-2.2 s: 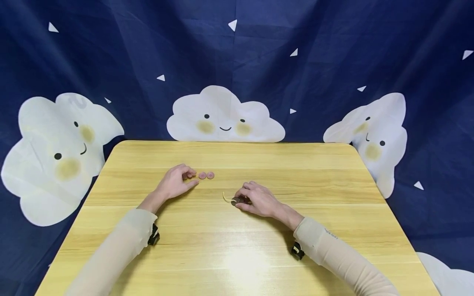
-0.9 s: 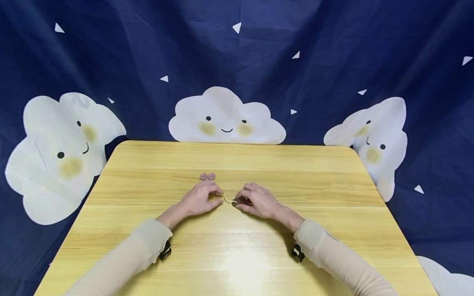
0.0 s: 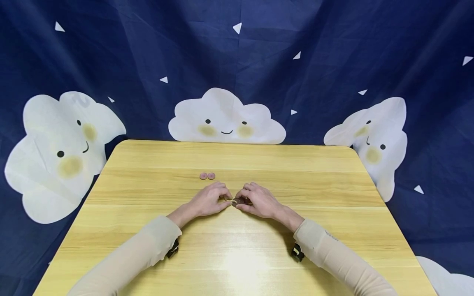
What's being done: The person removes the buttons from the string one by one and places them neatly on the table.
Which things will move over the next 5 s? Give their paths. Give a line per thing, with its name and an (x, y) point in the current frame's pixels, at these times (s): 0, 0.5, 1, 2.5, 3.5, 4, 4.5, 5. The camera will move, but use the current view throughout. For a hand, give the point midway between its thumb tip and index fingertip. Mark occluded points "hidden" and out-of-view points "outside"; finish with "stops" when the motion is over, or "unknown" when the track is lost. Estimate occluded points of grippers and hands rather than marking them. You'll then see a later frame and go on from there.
dark brown button: (235, 203) (235, 203) (235, 203) (234, 201) (231, 201) (229, 200) (225, 199) (221, 198)
left hand: (229, 204) (228, 205) (228, 205) (234, 205) (231, 204) (228, 204) (225, 203) (220, 202)

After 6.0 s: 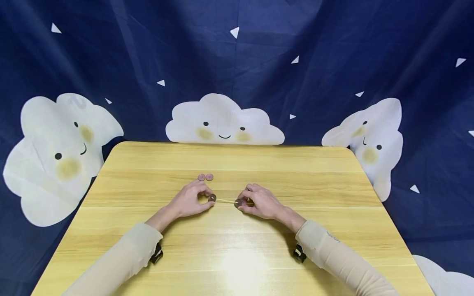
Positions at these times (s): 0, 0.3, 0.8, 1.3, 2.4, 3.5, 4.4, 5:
dark brown button: (212, 198) (210, 197) (206, 194) (198, 188) (192, 177) stops
left hand: (211, 202) (209, 201) (205, 198) (197, 190) (190, 178) (192, 178) (191, 180) (193, 186)

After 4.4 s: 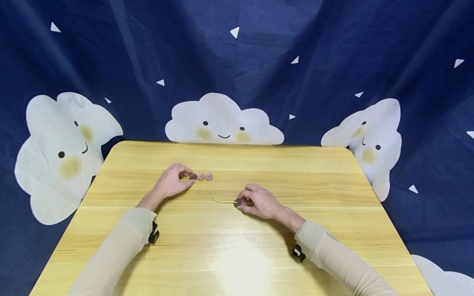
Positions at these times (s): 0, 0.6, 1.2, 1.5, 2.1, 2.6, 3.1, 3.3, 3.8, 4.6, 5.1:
left hand: (191, 178) (192, 184) (210, 197) (219, 200) (230, 204) (230, 205) (230, 205) (229, 205) (231, 205) (236, 206) (237, 207)

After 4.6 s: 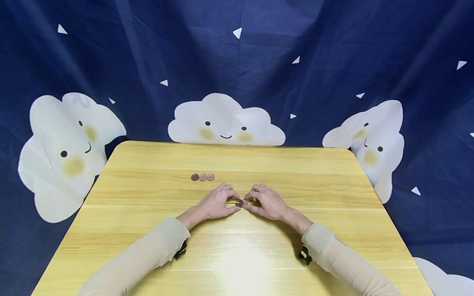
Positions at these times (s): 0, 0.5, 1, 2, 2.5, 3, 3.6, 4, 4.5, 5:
dark brown button: (239, 203) (239, 203) (239, 203) (234, 201) (229, 200) (224, 199) (219, 197) (215, 195) (211, 194) (201, 189)
left hand: (238, 206) (238, 207) (238, 207) (233, 205) (228, 204) (223, 202) (218, 201) (214, 200) (209, 199) (201, 193)

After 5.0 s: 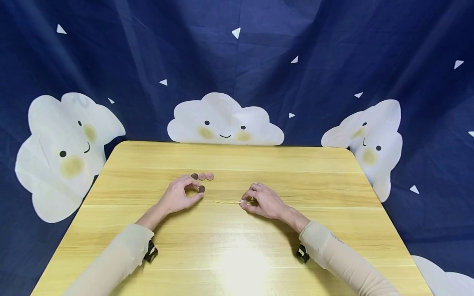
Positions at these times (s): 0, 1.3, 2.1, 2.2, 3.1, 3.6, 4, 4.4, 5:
dark brown button: (201, 189) (184, 177) stops
left hand: (200, 193) (182, 179) (183, 179) (183, 179) (183, 179) (183, 178) (187, 178) (200, 183) (219, 196)

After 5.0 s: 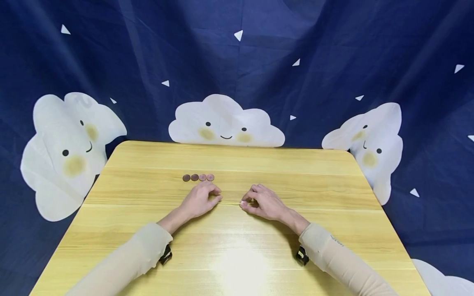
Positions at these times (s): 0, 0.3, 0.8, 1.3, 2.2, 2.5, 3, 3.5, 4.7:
left hand: (219, 197) (227, 202) (232, 206) (231, 206) (234, 207) (239, 205) (244, 206) (242, 207) (236, 207)

